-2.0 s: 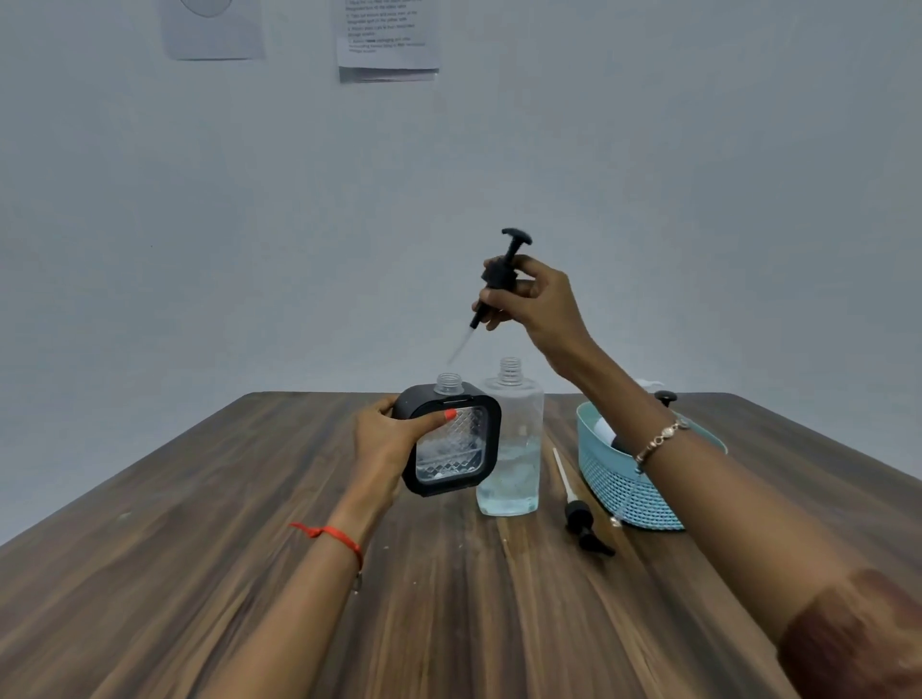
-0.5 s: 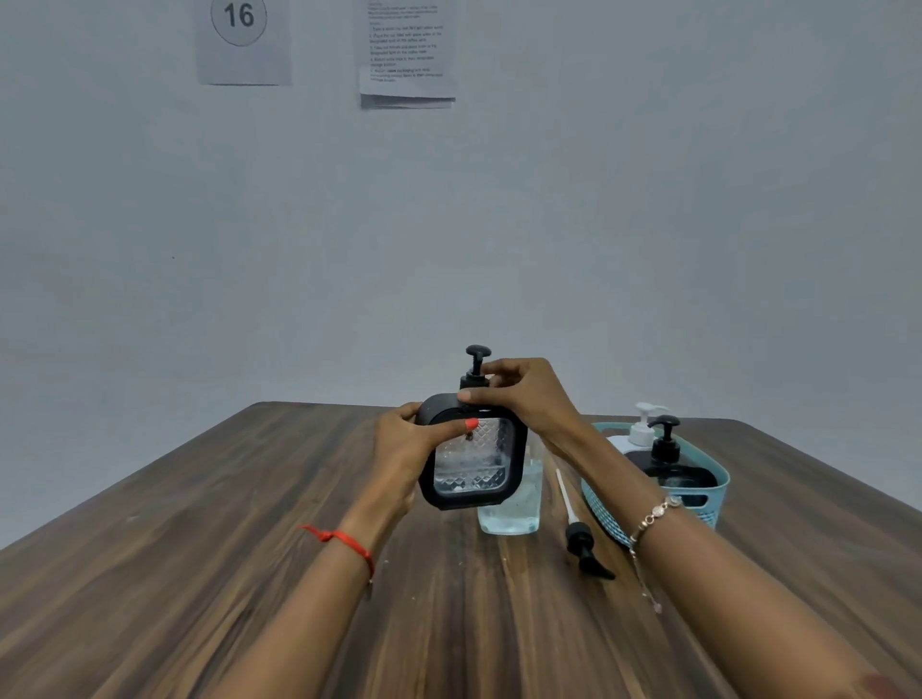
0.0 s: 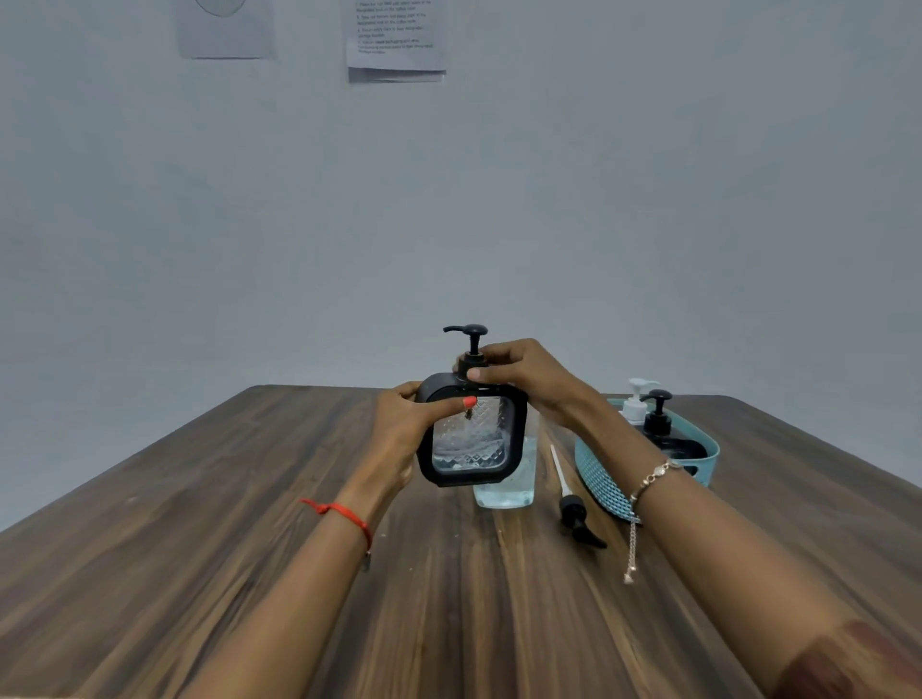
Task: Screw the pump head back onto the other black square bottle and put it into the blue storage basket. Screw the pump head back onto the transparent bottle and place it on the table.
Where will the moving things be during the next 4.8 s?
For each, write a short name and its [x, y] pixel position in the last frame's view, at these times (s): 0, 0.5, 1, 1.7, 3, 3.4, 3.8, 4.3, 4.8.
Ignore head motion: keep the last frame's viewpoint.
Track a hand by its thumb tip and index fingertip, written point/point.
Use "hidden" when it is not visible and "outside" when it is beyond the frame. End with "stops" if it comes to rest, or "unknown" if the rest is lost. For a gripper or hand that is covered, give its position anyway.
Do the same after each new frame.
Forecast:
black square bottle with clear window: [471, 429] [475, 432] [490, 442] [608, 367] [620, 379] [615, 395] [620, 401] [624, 399] [599, 411]
black pump head with short tube: [473, 355] [479, 356] [491, 360] [612, 296] [632, 346] [628, 373] [624, 382] stops
left hand: [473, 405]/[455, 391] [482, 403]/[455, 390] [488, 413]/[475, 401] [610, 339]/[576, 326] [626, 377]/[610, 364] [616, 405]/[615, 408] [603, 403]/[605, 407] [612, 404]/[606, 412] [567, 359]/[563, 352]
right hand: [464, 377]/[458, 368] [457, 374]/[490, 373] [472, 378]/[475, 368] [614, 338]/[614, 311] [641, 381]/[637, 359] [652, 410]/[636, 395] [660, 402]/[644, 402] [675, 389]/[655, 388] [617, 385]/[584, 375]

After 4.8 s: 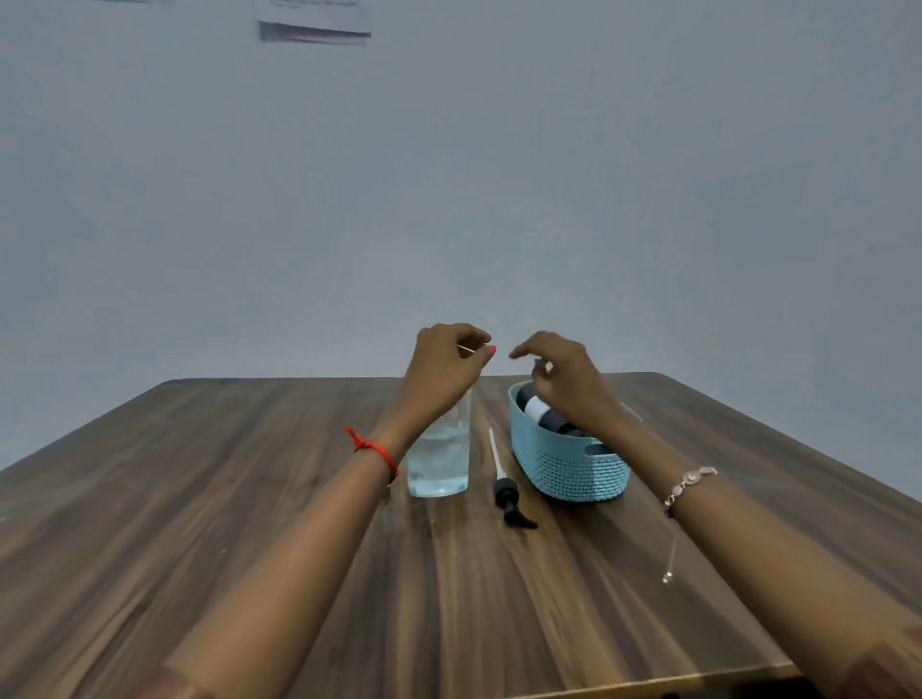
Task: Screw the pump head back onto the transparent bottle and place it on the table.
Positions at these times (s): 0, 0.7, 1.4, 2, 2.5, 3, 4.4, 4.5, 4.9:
tall transparent bottle: [439, 450] [439, 450] [439, 450] [439, 424] stops
black pump head with long tube: [506, 491] [497, 498] [533, 208] [492, 172] [499, 158] [445, 304] [437, 333] stops
left hand: [492, 341]/[490, 334] [418, 451]/[415, 446] [423, 407]/[392, 390] [450, 398]/[431, 376] [444, 398]/[430, 378] [455, 399]/[429, 374] [457, 401]/[422, 372] stops
right hand: [545, 366]/[513, 356] [491, 499]/[486, 501] [517, 209]/[520, 208] [475, 172]/[479, 181] [481, 157]/[485, 165] [430, 312]/[441, 317] [425, 339]/[441, 341] [422, 337]/[445, 339] [419, 335]/[436, 334]

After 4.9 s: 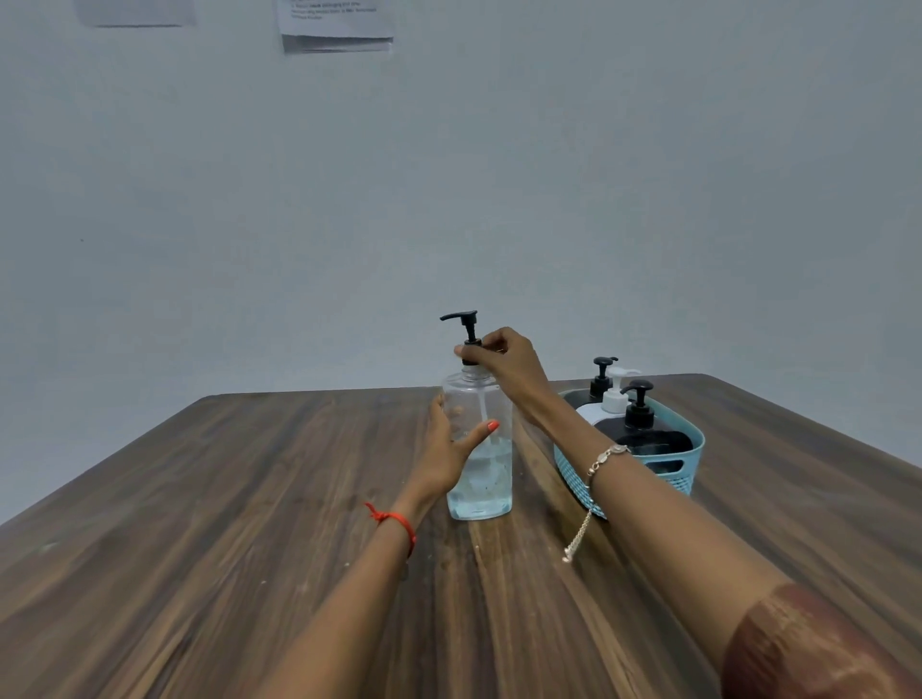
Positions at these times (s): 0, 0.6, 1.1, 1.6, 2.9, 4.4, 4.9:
tall transparent bottle: [480, 441] [480, 443] [478, 444] [478, 444] [479, 447] [479, 454] [509, 361]
black pump head with long tube: [471, 347] [477, 349] [473, 350] [473, 351] [477, 352] [477, 357] [512, 240]
left hand: [498, 420]/[457, 386] [500, 420]/[460, 385] [497, 419]/[456, 384] [497, 419]/[456, 387] [498, 423]/[460, 387] [465, 475]/[470, 453] [497, 379]/[497, 372]
right hand: [456, 349]/[474, 347] [460, 353]/[468, 353] [448, 358]/[473, 352] [457, 360]/[461, 353] [454, 357]/[464, 366] [472, 475]/[504, 432] [516, 384]/[545, 334]

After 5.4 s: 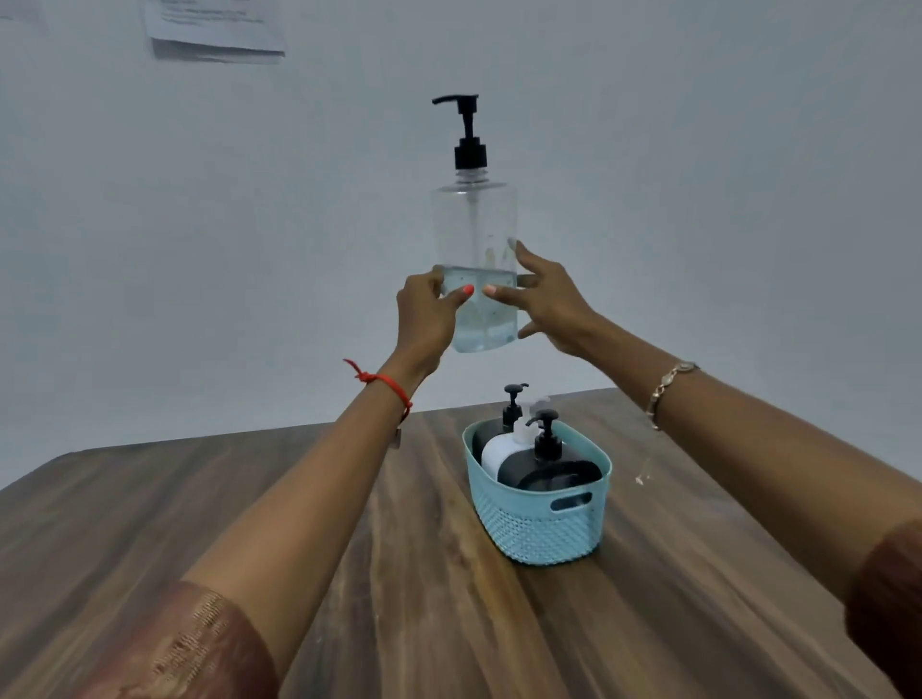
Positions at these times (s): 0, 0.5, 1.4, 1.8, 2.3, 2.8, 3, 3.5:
black square bottle with clear window: [488, 435] [488, 435] [488, 435] [488, 435] [490, 438] [442, 433] [392, 438] [339, 467]
black pump head with short tube: [513, 406] [513, 406] [513, 406] [513, 406] [513, 409] [465, 399] [414, 406] [362, 425]
tall transparent bottle: [477, 265] [517, 350] [508, 379] stops
black pump head with long tube: [470, 148] [515, 291] [506, 329] stops
blue woven storage basket: [539, 506] [539, 506] [539, 506] [539, 506] [540, 504] [482, 507] [435, 511] [384, 544]
left hand: [468, 285]/[465, 279] [497, 360]/[511, 362] [487, 385]/[485, 388] [468, 426]/[478, 435] [505, 477]/[518, 483] [427, 473]/[442, 497] [369, 481]/[391, 504] [308, 519]/[311, 539]
right hand: [485, 291]/[507, 240] [520, 364]/[536, 332] [519, 395]/[524, 409] [563, 412]/[553, 434] [591, 459]/[578, 468] [546, 461]/[536, 466] [501, 466]/[492, 465] [449, 500]/[443, 491]

